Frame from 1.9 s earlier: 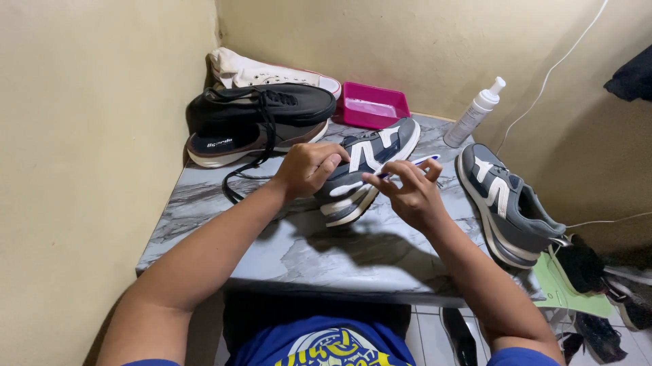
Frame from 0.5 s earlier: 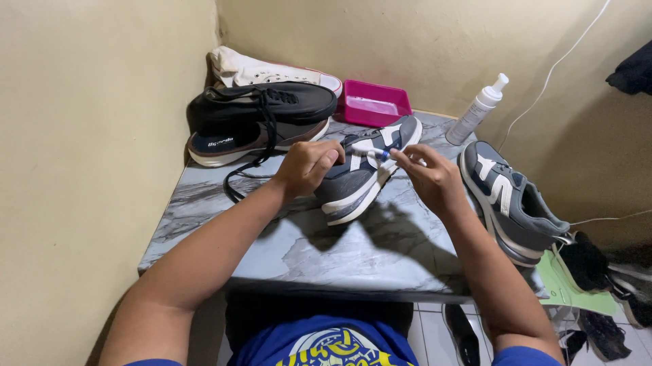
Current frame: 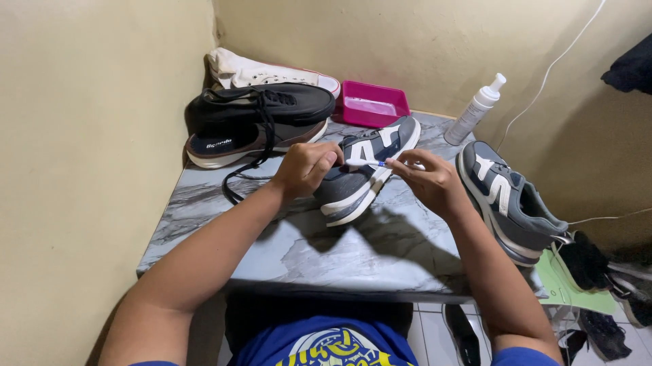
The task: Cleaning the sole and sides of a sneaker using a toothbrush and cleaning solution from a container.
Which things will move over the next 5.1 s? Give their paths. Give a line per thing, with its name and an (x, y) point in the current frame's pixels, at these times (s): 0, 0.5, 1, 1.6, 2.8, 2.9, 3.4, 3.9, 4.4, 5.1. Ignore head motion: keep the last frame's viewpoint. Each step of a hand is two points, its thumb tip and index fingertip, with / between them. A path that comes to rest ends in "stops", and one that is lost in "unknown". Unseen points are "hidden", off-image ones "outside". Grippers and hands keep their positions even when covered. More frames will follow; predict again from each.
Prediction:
white and blue toothbrush: (388, 165) (402, 154) (412, 154) (423, 169) (399, 188) (403, 184) (405, 179) (397, 191) (406, 184) (380, 205)
right hand: (396, 167)/(386, 162) (411, 161)/(401, 154) (420, 158)/(409, 148) (428, 171)/(420, 168) (400, 194)/(399, 201) (404, 189)/(403, 196) (407, 185)/(406, 192) (400, 196)/(393, 200) (401, 186)/(399, 198) (377, 204)/(372, 220)

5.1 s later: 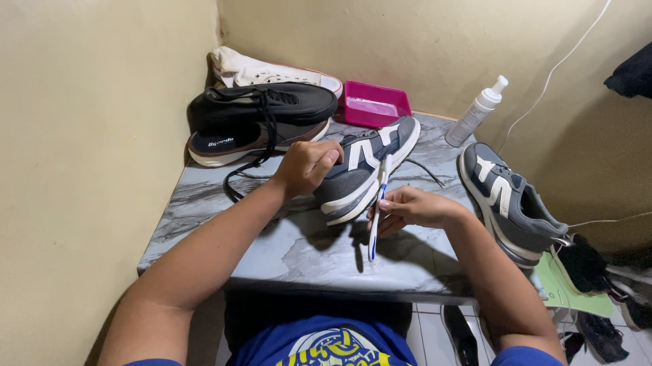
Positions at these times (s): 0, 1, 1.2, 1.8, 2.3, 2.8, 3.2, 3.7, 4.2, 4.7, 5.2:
white and blue toothbrush: (379, 205) (391, 195) (390, 205) (406, 167) (399, 162) (390, 169) (395, 173) (407, 176) (406, 174) (398, 168) (384, 169)
right hand: (376, 204)/(371, 220) (391, 187)/(384, 199) (387, 197)/(382, 211) (414, 174)/(406, 161) (408, 169)/(394, 160) (395, 177)/(382, 166) (402, 181)/(390, 172) (413, 180)/(401, 172) (413, 180)/(401, 172) (404, 174)/(395, 165) (391, 176)/(383, 166)

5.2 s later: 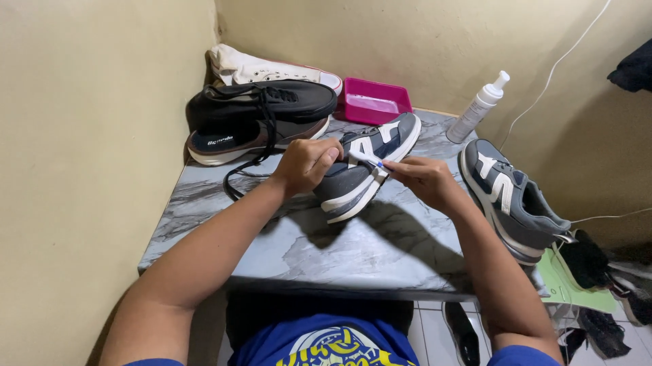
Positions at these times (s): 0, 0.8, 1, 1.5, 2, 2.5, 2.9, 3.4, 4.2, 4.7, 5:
gray and white sneaker: (367, 164) (365, 162) (365, 163) (365, 163) (365, 163) (366, 163) (366, 162) (366, 163) (375, 168) (382, 182) (378, 181)
white and blue toothbrush: (385, 167) (406, 170) (416, 170) (424, 152) (426, 151) (439, 140) (416, 151) (442, 136) (443, 124) (450, 123) (446, 141)
left hand: (335, 148)/(341, 160) (335, 146)/(339, 158) (334, 146)/(338, 160) (334, 147)/(339, 159) (333, 146)/(339, 159) (333, 147)/(338, 160) (333, 147)/(337, 161) (333, 147)/(338, 160) (350, 170)/(350, 165) (356, 176)/(356, 171) (347, 170)/(344, 162)
right hand: (392, 174)/(384, 164) (409, 175)/(399, 166) (418, 174)/(408, 165) (431, 157)/(422, 149) (432, 150)/(423, 144) (447, 142)/(436, 135) (423, 152)/(413, 147) (448, 141)/(438, 135) (450, 133)/(445, 120) (456, 131)/(446, 130) (427, 146)/(440, 155)

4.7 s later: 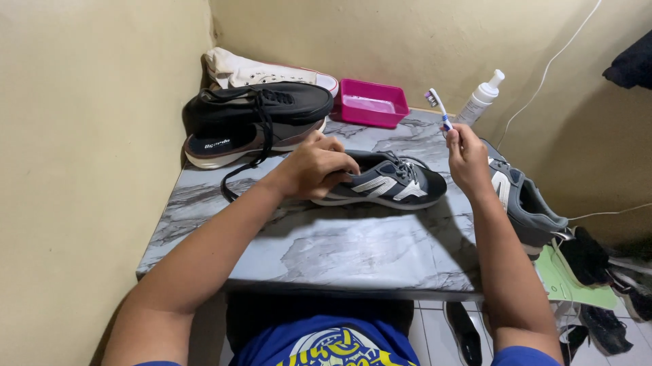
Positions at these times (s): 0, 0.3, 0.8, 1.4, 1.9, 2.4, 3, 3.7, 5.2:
gray and white sneaker: (379, 182) (375, 181) (374, 181) (382, 190) (381, 192) (358, 203) stops
white and blue toothbrush: (446, 122) (443, 141) (424, 154) (422, 155) (406, 159) (403, 159) (410, 164) (408, 167) (405, 168)
left hand: (354, 177)/(353, 172) (345, 170)/(341, 163) (327, 177)/(332, 163) (356, 179)/(374, 158) (348, 179)/(368, 169) (336, 170)/(350, 174) (336, 180)/(357, 177) (348, 203)/(340, 191) (303, 146)/(298, 156)
right hand: (453, 130)/(443, 129) (424, 145)/(437, 155) (411, 163)/(424, 168) (403, 168)/(415, 168) (399, 170)/(400, 172) (384, 180)/(397, 174) (390, 179)/(404, 179) (392, 180)/(404, 179) (385, 183)/(398, 182)

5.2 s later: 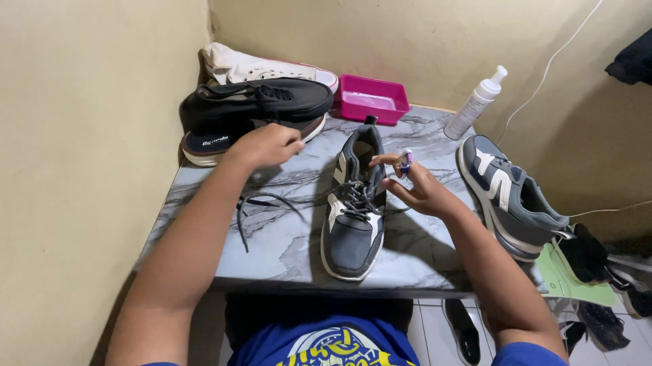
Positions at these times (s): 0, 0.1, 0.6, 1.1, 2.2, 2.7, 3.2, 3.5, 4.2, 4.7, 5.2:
white and blue toothbrush: (404, 166) (406, 164) (406, 188) (412, 179) (407, 165) (411, 155) (400, 162) (397, 163) (398, 168) (412, 151) (404, 156)
left hand: (301, 144)/(296, 154) (332, 149)/(332, 143) (351, 191)/(342, 182) (337, 176)/(329, 172) (361, 169)/(355, 174) (368, 177)/(364, 170) (363, 182)/(370, 182) (356, 187)/(350, 190) (351, 202)/(341, 208) (350, 191)/(353, 189) (345, 201)/(339, 207)
right hand: (384, 181)/(397, 180) (382, 187)/(399, 179) (374, 196)/(396, 190) (402, 168)/(407, 176) (391, 178)/(390, 171) (393, 170)/(389, 168) (382, 183)/(392, 176) (381, 187)/(397, 178) (380, 189)/(394, 180) (413, 160)/(408, 152) (411, 156)/(403, 149)

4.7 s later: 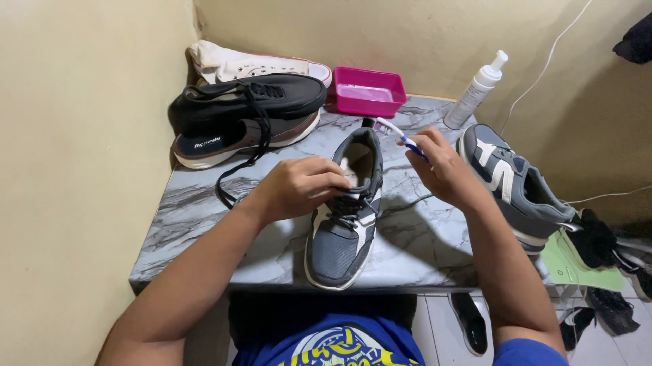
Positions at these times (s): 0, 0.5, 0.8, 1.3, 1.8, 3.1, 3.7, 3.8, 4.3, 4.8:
gray and white sneaker: (346, 207) (347, 209) (346, 207) (344, 208) (345, 206) (352, 170) stops
white and blue toothbrush: (409, 143) (400, 149) (403, 162) (394, 166) (397, 160) (411, 159) (395, 160) (390, 161) (394, 161) (402, 155)
left hand: (344, 189)/(347, 187) (340, 200)/(334, 206) (338, 194)/(341, 196) (342, 198)/(342, 191) (342, 186)/(341, 180) (344, 172)/(341, 161) (331, 156)/(321, 151) (333, 164)/(323, 158) (313, 168)/(320, 145) (336, 175)/(348, 157)
right hand: (409, 153)/(404, 145) (408, 149)/(399, 141) (406, 163)/(397, 161) (396, 165)/(391, 160) (401, 158)/(396, 149) (406, 156)/(407, 148) (386, 158)/(390, 152) (383, 160)/(387, 153) (386, 162)/(389, 156) (394, 156)/(398, 146)

